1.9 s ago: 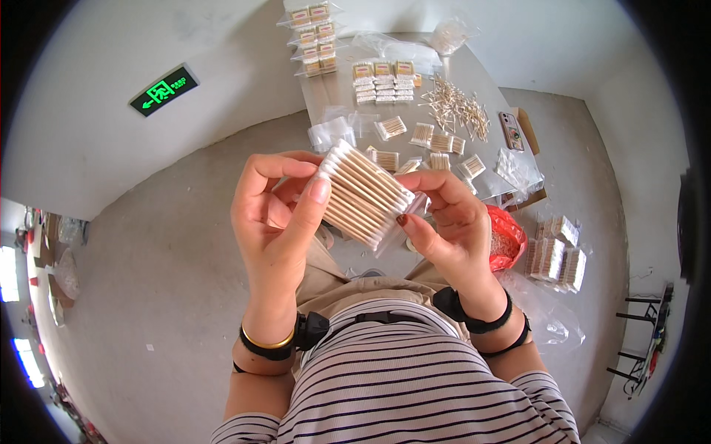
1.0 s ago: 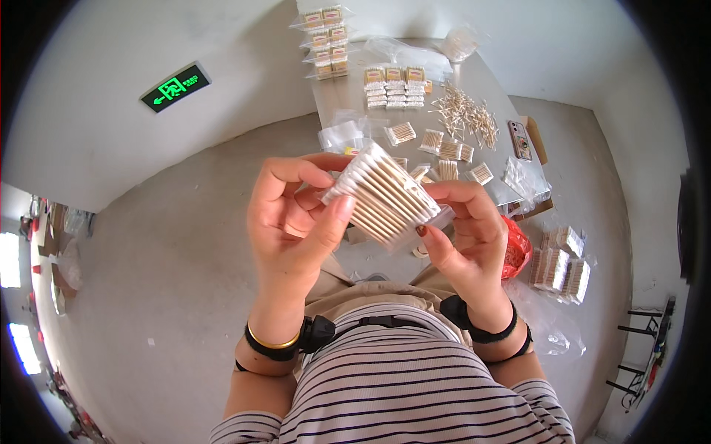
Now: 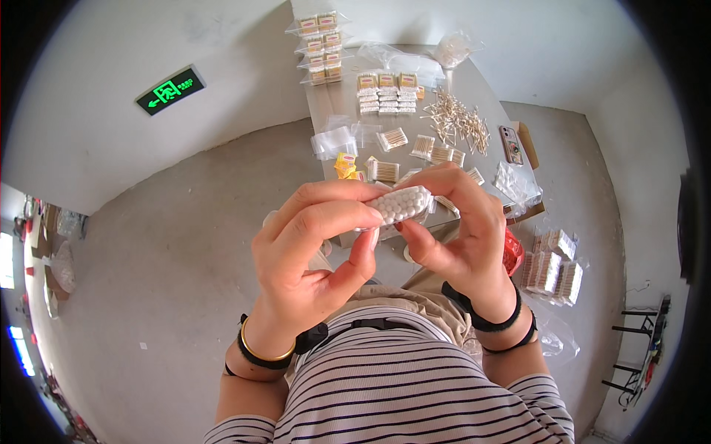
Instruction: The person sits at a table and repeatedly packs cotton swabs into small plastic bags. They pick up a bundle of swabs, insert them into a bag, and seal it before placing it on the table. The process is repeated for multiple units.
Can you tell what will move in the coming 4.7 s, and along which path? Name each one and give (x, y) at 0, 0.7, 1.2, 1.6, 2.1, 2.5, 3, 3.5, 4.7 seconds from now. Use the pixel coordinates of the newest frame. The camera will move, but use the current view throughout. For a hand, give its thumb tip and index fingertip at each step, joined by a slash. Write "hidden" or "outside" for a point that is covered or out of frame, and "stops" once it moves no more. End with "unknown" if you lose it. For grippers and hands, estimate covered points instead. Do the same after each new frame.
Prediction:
labeled bag of cotton swabs: (398, 208) (390, 195) (390, 185) (397, 208) (371, 183) (371, 189) (386, 199) (388, 213) (402, 228)
left hand: (373, 227)/(374, 210) (383, 216)/(372, 195) (385, 197)/(375, 178) (373, 203)/(368, 187) (331, 177)/(314, 153) (376, 200)/(335, 142) (392, 212)/(363, 185) (397, 230)/(380, 201) (395, 222)/(386, 202)
right hand: (398, 225)/(409, 193) (396, 211)/(408, 183) (401, 201)/(414, 174) (405, 209)/(399, 184) (405, 208)/(398, 175) (420, 199)/(420, 166) (424, 207)/(423, 184) (415, 216)/(416, 193) (426, 213)/(422, 204)

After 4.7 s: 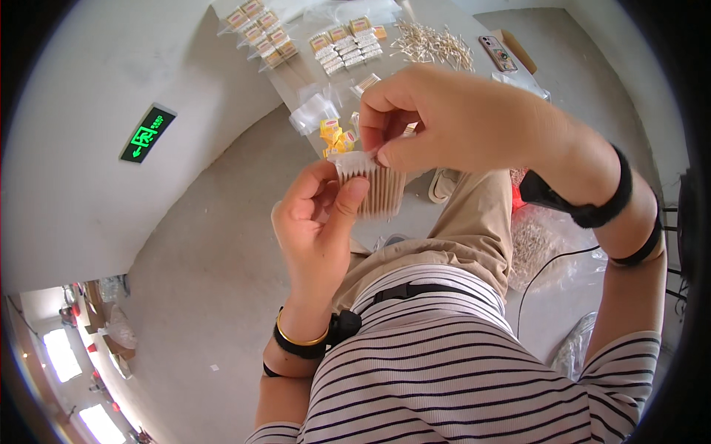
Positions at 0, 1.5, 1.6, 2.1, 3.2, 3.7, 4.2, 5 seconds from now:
labeled bag of cotton swabs: (372, 183) (387, 196) (385, 197) (382, 187) (384, 180) (381, 185) (388, 186) (376, 164)
left hand: (360, 179)/(348, 160) (373, 189)/(353, 153) (373, 196)/(348, 156) (371, 184)/(339, 153) (389, 187)/(376, 175) (375, 181)/(368, 171) (373, 184)/(375, 171) (369, 170)/(355, 145)
right hand: (390, 157)/(387, 147) (385, 165)/(388, 155) (386, 168)/(386, 158) (390, 159)/(385, 150) (403, 158)/(389, 144) (402, 164)/(392, 150) (403, 166)/(393, 148) (385, 116)/(377, 131)

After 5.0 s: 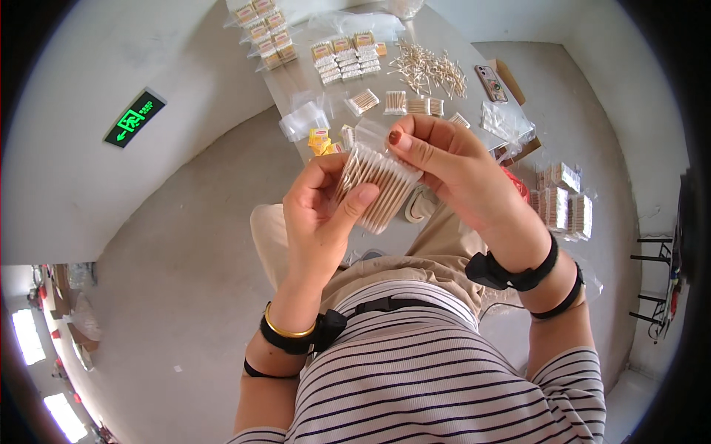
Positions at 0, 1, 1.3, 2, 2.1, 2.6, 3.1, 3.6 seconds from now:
labeled bag of cotton swabs: (378, 181) (319, 181) (319, 182) (326, 185) (320, 185) (313, 194) (317, 207) (315, 201)
left hand: (370, 186)/(358, 160) (309, 158)/(280, 140) (316, 160)/(296, 145) (365, 197)/(306, 154) (362, 199)/(298, 153) (353, 204)/(290, 160) (354, 227)/(304, 171) (327, 188)/(297, 167)
right hand: (395, 136)/(382, 148) (360, 158)/(374, 176) (354, 160)/(373, 176) (373, 144)/(352, 168) (366, 152)/(370, 181) (360, 183)/(357, 175) (363, 211)/(361, 199) (361, 192)/(361, 188)

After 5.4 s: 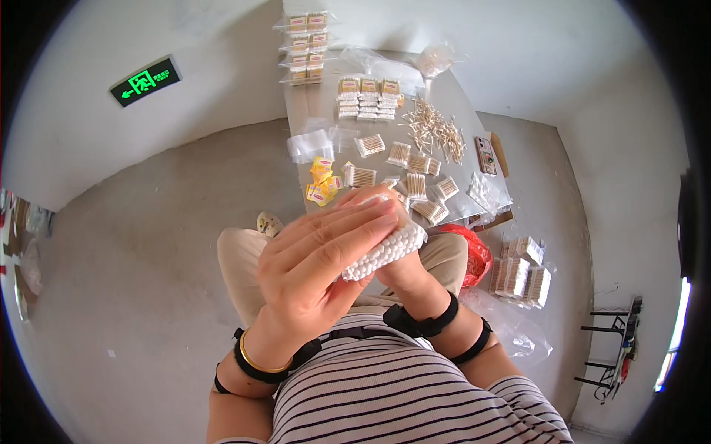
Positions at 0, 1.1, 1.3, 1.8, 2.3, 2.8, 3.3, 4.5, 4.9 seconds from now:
labeled bag of cotton swabs: (380, 244) (387, 243) (389, 245) (386, 243) (390, 252) (402, 261) (359, 215) (320, 210) (331, 215)
left hand: (374, 253)/(388, 215) (367, 260)/(381, 244) (367, 263)/(382, 246) (386, 258)/(381, 216) (386, 270)/(379, 218) (394, 281)/(374, 212) (355, 229)/(299, 159) (298, 219)/(303, 215) (285, 232)/(292, 230)
right hand: (355, 226)/(350, 207) (397, 244)/(389, 219) (399, 249)/(391, 224) (397, 248)/(391, 221) (395, 262)/(390, 231) (412, 279)/(409, 249) (383, 239)/(379, 198) (328, 193)/(336, 199) (331, 202)/(337, 203)

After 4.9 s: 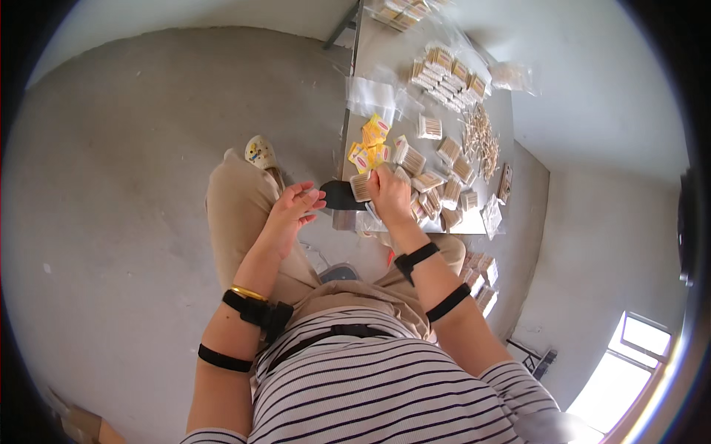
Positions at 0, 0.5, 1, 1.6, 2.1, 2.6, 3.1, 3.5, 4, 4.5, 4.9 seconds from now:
labeled bag of cotton swabs: (366, 186) (375, 187) (376, 186) (374, 184) (372, 186) (451, 216) (522, 306) (524, 314) (512, 303) (493, 217) (440, 184)
left hand: (313, 191)/(311, 186) (311, 190)/(312, 186) (311, 190)/(313, 185) (317, 195)/(311, 187) (315, 193)/(312, 186) (456, 219)/(446, 198) (521, 317)/(553, 308) (521, 322)/(563, 314) (518, 320)/(551, 306) (497, 236)/(497, 217) (423, 177)/(439, 178)
right hand: (371, 171)/(377, 176) (378, 177)/(384, 185) (381, 171)/(388, 176) (387, 172)/(391, 180) (374, 171)/(380, 178) (495, 201)/(477, 213) (542, 283)/(534, 263) (526, 284)/(525, 263) (475, 275)/(484, 254) (488, 248)/(481, 232) (461, 197)/(456, 210)

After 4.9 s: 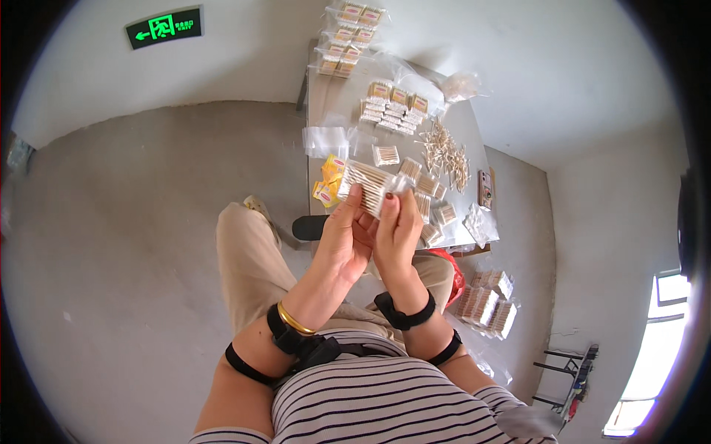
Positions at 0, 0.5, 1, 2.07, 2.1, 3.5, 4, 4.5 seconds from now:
labeled bag of cotton swabs: (367, 189) (333, 204) (334, 214) (423, 233) (428, 234) (380, 89) (387, 87) (387, 87)
left hand: (349, 187)/(369, 186) (328, 209)/(345, 212) (309, 240)/(320, 246) (389, 245)/(411, 236) (391, 243)/(414, 236) (318, 203)/(306, 185) (322, 137)/(316, 123) (317, 195)/(324, 175)
right hand: (386, 194)/(390, 208) (346, 201)/(355, 211) (335, 212)/(343, 216) (446, 226)/(399, 244) (450, 228)/(402, 247) (375, 95)/(380, 104) (405, 103)/(409, 110) (400, 183)/(401, 183)

